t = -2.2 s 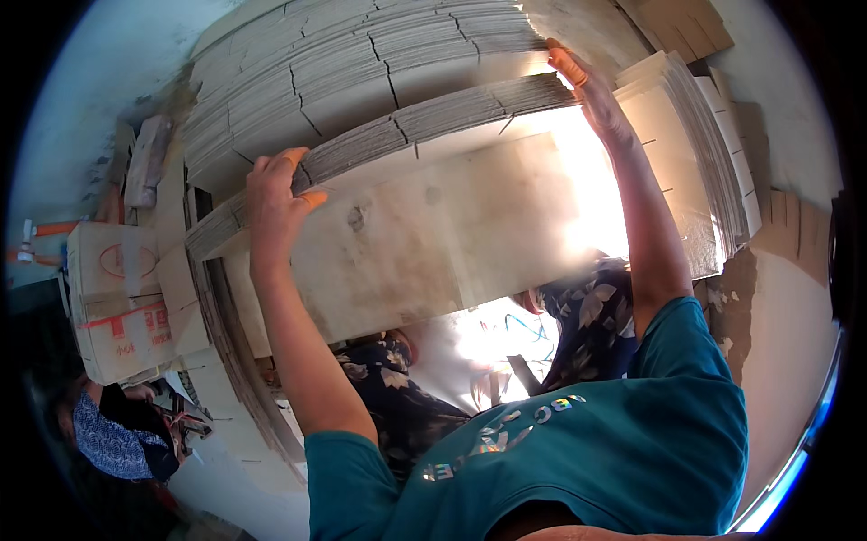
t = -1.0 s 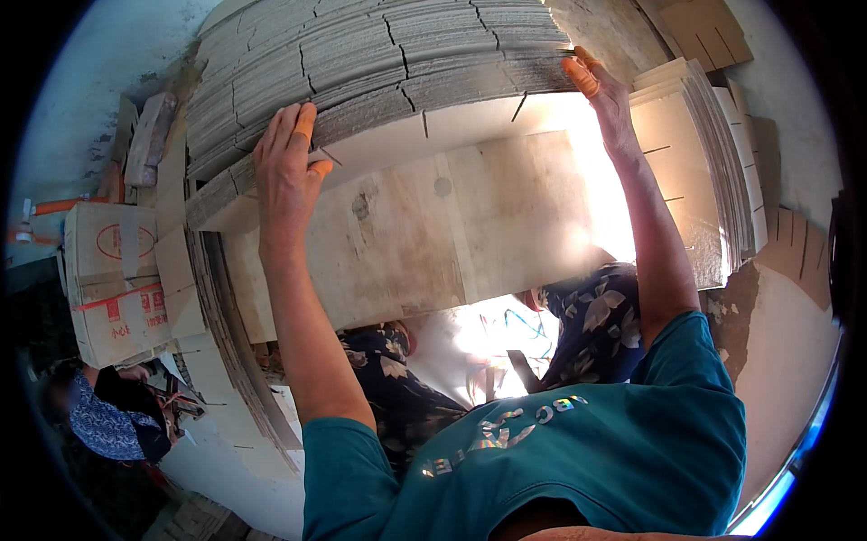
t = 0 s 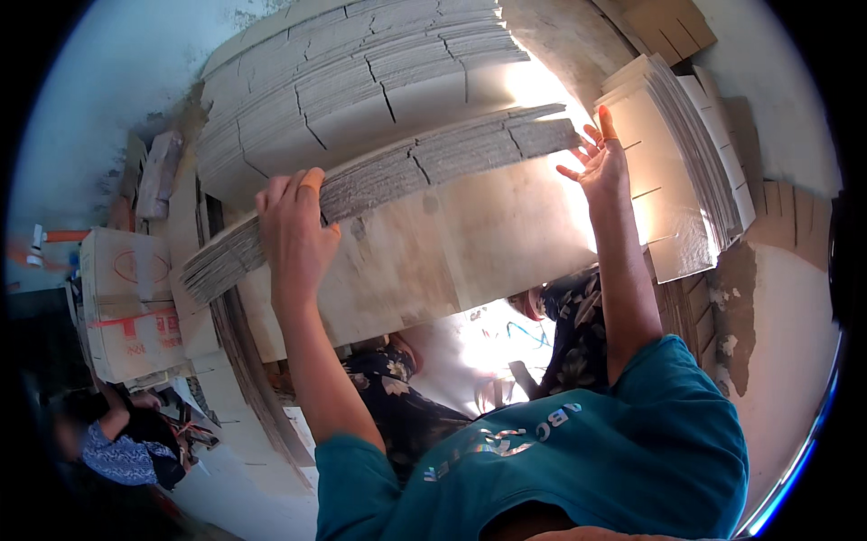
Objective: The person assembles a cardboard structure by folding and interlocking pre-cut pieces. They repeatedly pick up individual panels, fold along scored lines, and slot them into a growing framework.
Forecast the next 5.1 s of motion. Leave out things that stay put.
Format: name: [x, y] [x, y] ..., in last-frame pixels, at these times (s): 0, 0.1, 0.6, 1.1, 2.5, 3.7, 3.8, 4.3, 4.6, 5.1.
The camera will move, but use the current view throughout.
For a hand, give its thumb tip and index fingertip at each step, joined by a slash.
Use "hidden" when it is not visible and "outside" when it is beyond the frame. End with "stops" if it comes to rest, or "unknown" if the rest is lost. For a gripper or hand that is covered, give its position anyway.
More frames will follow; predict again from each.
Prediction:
bundle of long slotted cardboard strips: [393, 173] [388, 167] [360, 54] [303, 70] stops
left hand: [324, 219]/[319, 170] [307, 218]/[304, 167] [254, 125]/[241, 72] [300, 84]/[269, 48] [357, 358]/[335, 344] [460, 316]/[444, 297] [437, 304]/[418, 284] [387, 309]/[344, 281] [375, 305]/[344, 281] [368, 312]/[339, 289]
right hand: [609, 110]/[597, 119] [618, 108]/[592, 115] outside [576, 40]/[559, 40] [564, 333]/[564, 309] [543, 393]/[543, 381] [553, 397]/[551, 380] [602, 391]/[605, 379] [608, 395]/[614, 392] [601, 417]/[602, 408]

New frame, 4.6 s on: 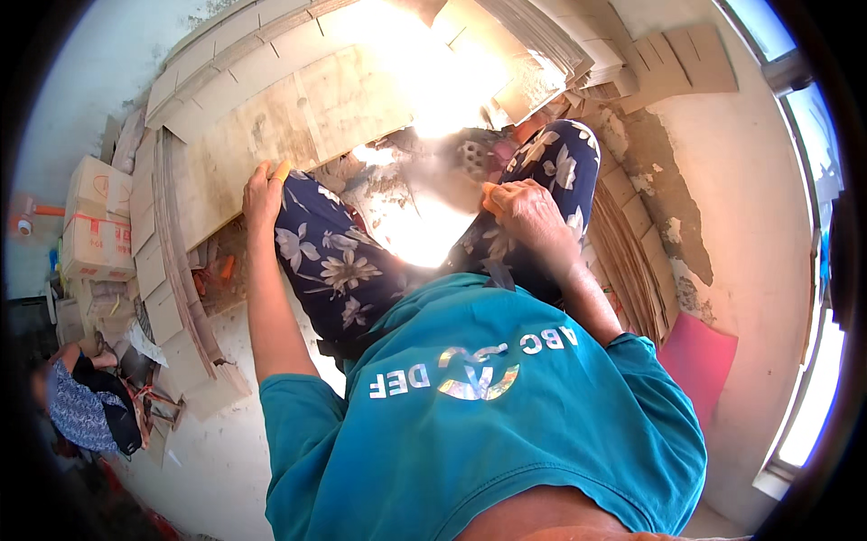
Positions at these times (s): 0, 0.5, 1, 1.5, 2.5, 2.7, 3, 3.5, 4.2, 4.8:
short slotted cardboard panel: hidden hidden hidden hidden [490, 48] [490, 48] [490, 48] [493, 55] [509, 33] [332, 12]
left hand: [283, 164]/[266, 162] [278, 168]/[262, 167] [292, 163]/[273, 162] [308, 190]/[283, 174] [289, 207]/[269, 196] [300, 196]/[281, 182] [301, 191]/[285, 184] [310, 189]/[293, 179] [304, 185]/[288, 190] [283, 115]/[284, 113]
right hand: [494, 205]/[499, 202] [483, 211]/[478, 198] [467, 195]/[462, 174] [380, 138]/[378, 131] [535, 36]/[571, 27] [547, 36]/[575, 33] [521, 74]/[535, 48] [526, 80]/[535, 51] [539, 40]/[548, 43] outside

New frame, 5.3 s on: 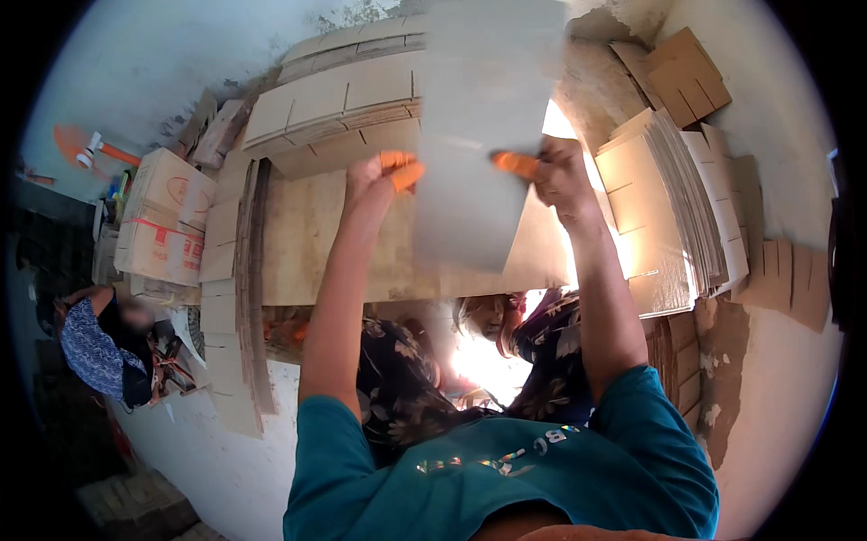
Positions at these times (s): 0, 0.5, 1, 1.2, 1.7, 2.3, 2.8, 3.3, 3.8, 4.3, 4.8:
short slotted cardboard panel: [481, 135] [563, 113] [568, 111] [569, 110] [579, 100] [577, 97] [567, 99] [557, 87] [542, 93] stops
long slotted cardboard strip: hidden [385, 84] [400, 78] [400, 77] [397, 82] [402, 146] [415, 170] [467, 198] [470, 197] [473, 206] [493, 218]
long slotted cardboard strip: hidden hidden hidden hidden hidden [410, 78] [410, 78] [410, 78] [405, 87] [420, 129] [435, 161]
left hand: [414, 170]/[414, 163] [437, 103]/[426, 88] [434, 89]/[425, 87] [431, 85]/[419, 89] [429, 92]/[446, 70] [456, 159]/[479, 135] [468, 176]/[490, 153] [476, 134]/[465, 92] [453, 97]/[455, 82] [462, 132]/[480, 113] [477, 169]/[484, 159]
right hand: [502, 159]/[499, 150] [566, 126]/[568, 129] [567, 123]/[570, 132] [568, 122]/[570, 134] [571, 118]/[573, 128] [563, 118]/[567, 121] [566, 130]/[565, 122] [544, 135]/[544, 130] [536, 138]/[537, 129] [536, 134]/[539, 129] [555, 131]/[555, 136]

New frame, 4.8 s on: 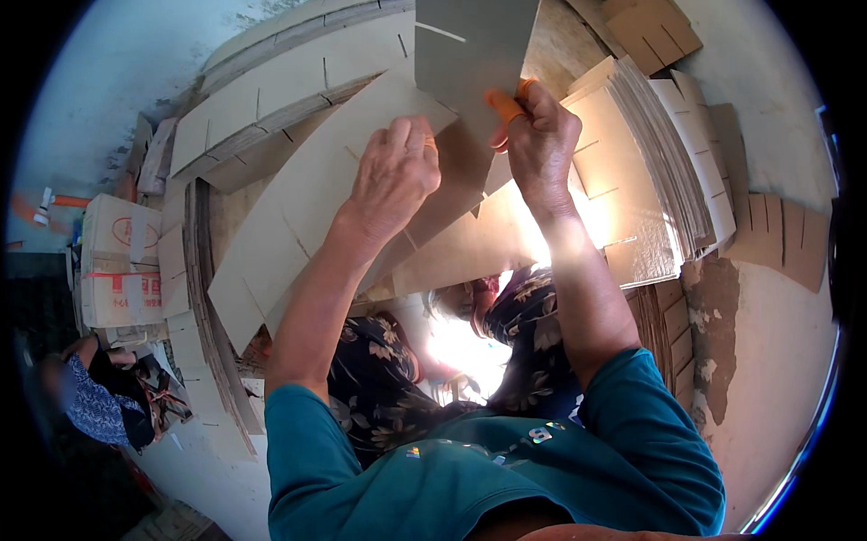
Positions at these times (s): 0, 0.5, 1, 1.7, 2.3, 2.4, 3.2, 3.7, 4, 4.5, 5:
short slotted cardboard panel: [471, 51] [472, 51] [474, 46] [470, 41] [454, 43] [450, 60] [477, 223] stops
long slotted cardboard strip: [433, 210] [478, 183] [447, 211] [446, 216] [445, 231] [444, 241] [404, 276] stops
long slotted cardboard strip: [345, 162] [377, 181] [419, 159] [417, 168] [410, 194] [422, 210] [392, 232] [379, 239] [376, 225] [363, 241] [351, 246]
long slotted cardboard strip: [309, 73] [309, 73] [312, 74] [305, 68] [300, 143] [315, 158] [304, 267] stops
short slotted cardboard panel: hidden hidden hidden hidden hidden hidden [627, 191] [627, 191] [637, 196] [631, 201] [429, 201]
left hand: [411, 153]/[417, 141] [464, 185]/[461, 163] [366, 80]/[353, 72] [348, 50]/[355, 32] [393, 101]/[404, 74] [401, 127]/[411, 97] [394, 211]/[344, 167] [337, 274]/[325, 252] [317, 253]/[314, 235] [372, 287]/[362, 277] [378, 283]/[373, 276]
right hand: [497, 96]/[497, 103] [486, 98]/[499, 104] [487, 99]/[502, 104] [491, 108]/[503, 120] [480, 115]/[484, 106] [480, 127]/[481, 110] [523, 116]/[518, 92] [639, 210]/[662, 182] [653, 197]/[670, 194] [653, 133]/[649, 95] [497, 171]/[470, 137]

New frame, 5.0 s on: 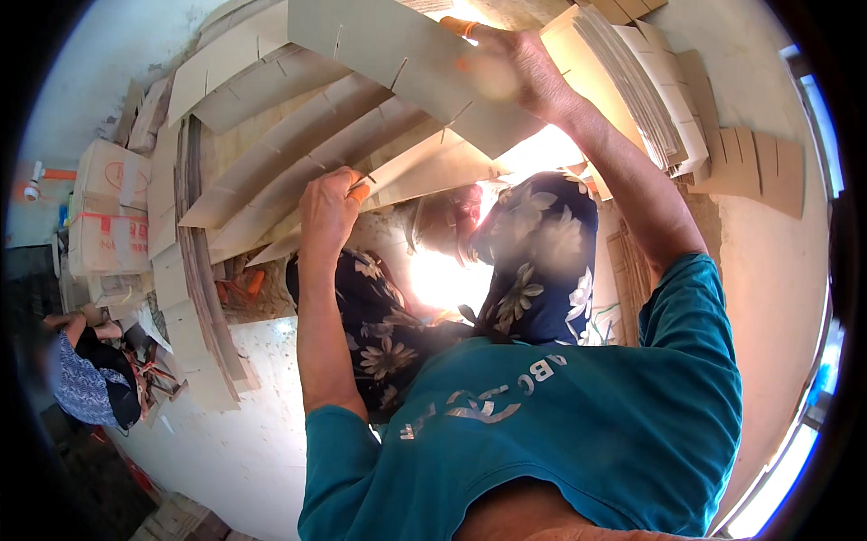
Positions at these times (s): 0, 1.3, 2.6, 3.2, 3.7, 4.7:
long slotted cardboard strip: [400, 169] [400, 169] [400, 169] [400, 169] [341, 191] [348, 185]
short slotted cardboard panel: [413, 68] [378, 89] [398, 112] stops
short slotted cardboard panel: [596, 88] [596, 88] [596, 88] [627, 85] [331, 109] [320, 126]
left hand: [364, 188]/[359, 182] [295, 110]/[292, 107] [297, 197]/[271, 173] [323, 197]/[302, 173] [338, 186]/[330, 177] [339, 184]/[331, 175]
right hand: [471, 58]/[447, 37] [448, 96]/[437, 83] [616, 123]/[631, 99] [641, 86]/[650, 87] [396, 88]/[364, 50] [342, 105]/[313, 78]

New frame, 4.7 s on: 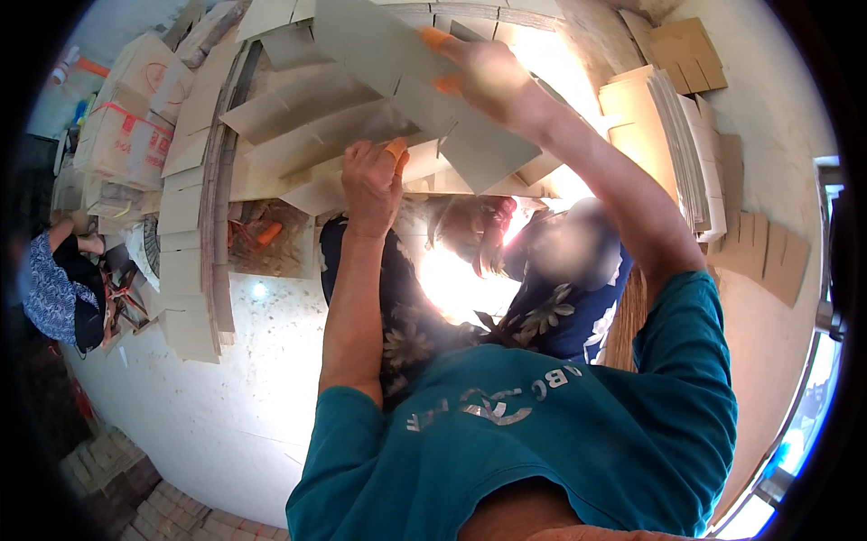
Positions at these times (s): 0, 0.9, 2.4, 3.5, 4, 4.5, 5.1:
long slotted cardboard strip: [413, 160] [416, 161] [452, 149] [416, 181] [440, 175] stops
short slotted cardboard panel: [420, 92] [413, 98] [406, 107] stops
short slotted cardboard panel: [637, 142] [637, 142] [652, 155] [336, 108] [332, 114] [328, 113] [328, 132]
left hand: [406, 156]/[404, 144] [407, 153]/[406, 143] [333, 175]/[311, 154] [337, 174]/[334, 161] [340, 171]/[335, 162] [340, 168]/[336, 156] [343, 168]/[340, 157]
right hand: [446, 81]/[427, 44] [439, 93]/[423, 65] [666, 169]/[680, 165] [365, 95]/[351, 54] [356, 95]/[333, 59] [353, 100]/[334, 70] [349, 136]/[336, 120]

